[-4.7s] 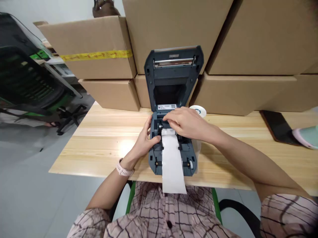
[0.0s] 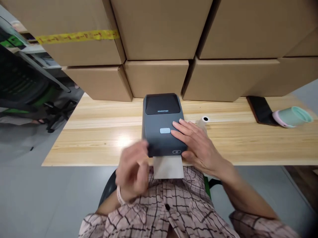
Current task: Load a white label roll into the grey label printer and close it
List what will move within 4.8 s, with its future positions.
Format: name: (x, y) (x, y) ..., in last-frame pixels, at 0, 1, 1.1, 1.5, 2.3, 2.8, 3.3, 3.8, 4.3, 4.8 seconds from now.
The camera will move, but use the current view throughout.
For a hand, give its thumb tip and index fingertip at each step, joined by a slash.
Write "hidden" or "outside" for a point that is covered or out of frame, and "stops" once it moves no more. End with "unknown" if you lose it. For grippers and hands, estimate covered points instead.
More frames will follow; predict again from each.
grey label printer: (163, 126) (164, 128) (164, 128) (164, 128) (166, 134) (163, 130) (162, 128) (161, 126) (166, 129) (166, 129)
right hand: (180, 155)/(169, 133) (175, 140)/(185, 115) (175, 139)/(185, 114) (176, 142)/(182, 115) (175, 143)/(169, 125) (169, 151)/(162, 134) (166, 151)/(163, 137) (166, 160)/(176, 121) (170, 153)/(191, 125) (168, 155)/(187, 127)

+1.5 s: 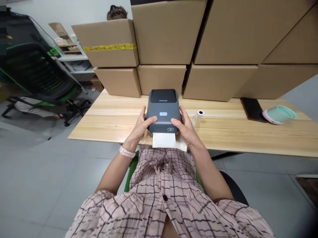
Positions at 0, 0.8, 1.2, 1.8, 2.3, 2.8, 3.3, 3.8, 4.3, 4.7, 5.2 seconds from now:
grey label printer: (163, 111) (164, 112) (162, 108) (161, 107) (159, 102) (165, 113) (164, 112) (163, 97) (164, 95) stops
large wide white label roll: hidden hidden hidden hidden hidden hidden hidden hidden (163, 105) (162, 105) (181, 84)
left hand: (158, 115)/(144, 105) (160, 138)/(162, 151) (165, 133)/(164, 146) (164, 135)/(165, 147) (164, 137)/(165, 147) (155, 138)/(152, 137) (153, 133)/(145, 120) (145, 111)/(144, 97) (155, 106)/(151, 92) (151, 110)/(150, 96) (151, 110)/(150, 95)
right hand: (171, 118)/(180, 104) (170, 119)/(167, 105) (165, 124)/(162, 113) (163, 125)/(162, 116) (162, 129)/(170, 98) (167, 132)/(186, 111) (165, 132)/(182, 114) (167, 117)/(188, 85) (166, 56)/(184, 23) (161, 111)/(152, 89) (176, 97)/(168, 69)

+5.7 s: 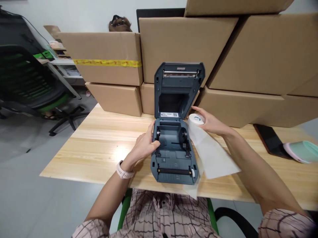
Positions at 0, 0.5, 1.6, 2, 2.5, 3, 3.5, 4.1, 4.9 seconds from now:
grey label printer: (175, 124) (175, 122) (174, 122) (174, 121) (175, 120) (174, 121) (173, 123) (175, 147) (176, 148)
small narrow white paper roll: hidden (214, 146) (171, 144) stops
left hand: (156, 142)/(155, 120) (156, 142)/(155, 121) (158, 142)/(156, 121) (160, 141)/(155, 121) (162, 139)/(155, 121) (186, 183)/(186, 154) (190, 224)/(203, 201) (168, 183)/(175, 158) (182, 209)/(173, 225)
right hand: (191, 126)/(191, 106) (215, 150)/(206, 139) (178, 179)/(172, 169) (172, 179)/(167, 166) (166, 184)/(165, 167) (184, 190)/(178, 183) (217, 54)/(196, 54) (202, 186)/(186, 167) (203, 179)/(182, 162)

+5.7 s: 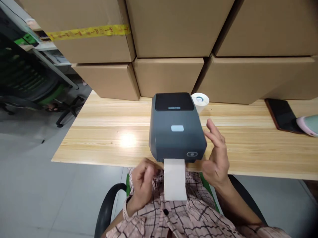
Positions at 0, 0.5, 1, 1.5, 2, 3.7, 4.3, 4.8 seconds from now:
grey label printer: (176, 127) (177, 114) (175, 105) (175, 102) (174, 103) (173, 106) (173, 105) (174, 103)
small narrow white paper roll: (171, 127) (171, 127) (171, 127) (171, 127) (171, 126) (219, 115) stops
large wide white label roll: (200, 102) (200, 102) (200, 102) (200, 102) (200, 102) (217, 82) (169, 120) (171, 118)
left hand: (154, 166)/(157, 171) (158, 146)/(150, 128) (157, 145)/(151, 128) (154, 130)/(145, 114) (158, 126)/(154, 102) (157, 126)/(154, 102) (156, 127)/(151, 103) (156, 125)/(154, 105)
right hand: (200, 163)/(200, 131) (205, 130)/(212, 94) (195, 81)/(193, 60) (177, 106)/(168, 99) (170, 125)/(154, 116) (210, 81)/(198, 78) (164, 128)/(161, 116) (175, 167)/(163, 146)

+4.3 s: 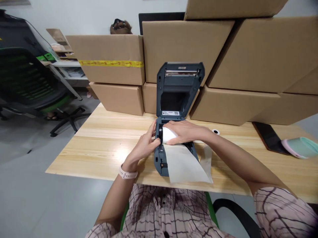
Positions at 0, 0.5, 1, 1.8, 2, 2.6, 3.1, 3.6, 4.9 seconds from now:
grey label printer: (176, 122) (177, 120) (179, 119) (175, 120) (175, 120) (179, 142) (178, 144) (179, 144) (176, 145)
left hand: (160, 141)/(156, 119) (159, 139)/(158, 121) (184, 173)/(189, 151) (183, 172)/(186, 154) (185, 171)/(189, 156) (167, 172)/(166, 147) (163, 167)/(167, 155) (180, 179)/(178, 199) (154, 170)/(151, 152)
right hand: (167, 143)/(164, 131) (178, 183)/(166, 159) (206, 157)/(194, 145) (195, 65)/(199, 49) (200, 50)/(194, 46) (204, 172)/(188, 158) (200, 169)/(186, 163) (199, 169)/(185, 162) (204, 173)/(199, 153)

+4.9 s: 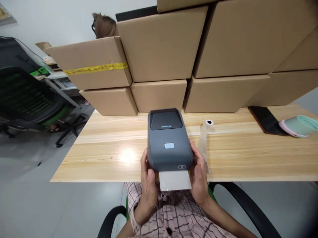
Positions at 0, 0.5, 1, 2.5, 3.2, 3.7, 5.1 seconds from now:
grey label printer: (169, 140) (170, 131) (167, 117) hidden (166, 117) stops
small narrow white paper roll: (209, 124) (209, 124) (209, 124) (209, 124) (208, 127) (164, 135) (165, 134)
large wide white label roll: (166, 130) (166, 130) (166, 130) (191, 112) stops
left hand: (149, 167)/(145, 150) (134, 146)/(141, 125) (157, 133)/(152, 120) unknown
right hand: (197, 164)/(191, 145) (193, 155)/(198, 114) (168, 78)/(179, 51) (188, 118)/(186, 102) (211, 134)/(203, 129) (161, 138)/(157, 134) (178, 171)/(165, 167)

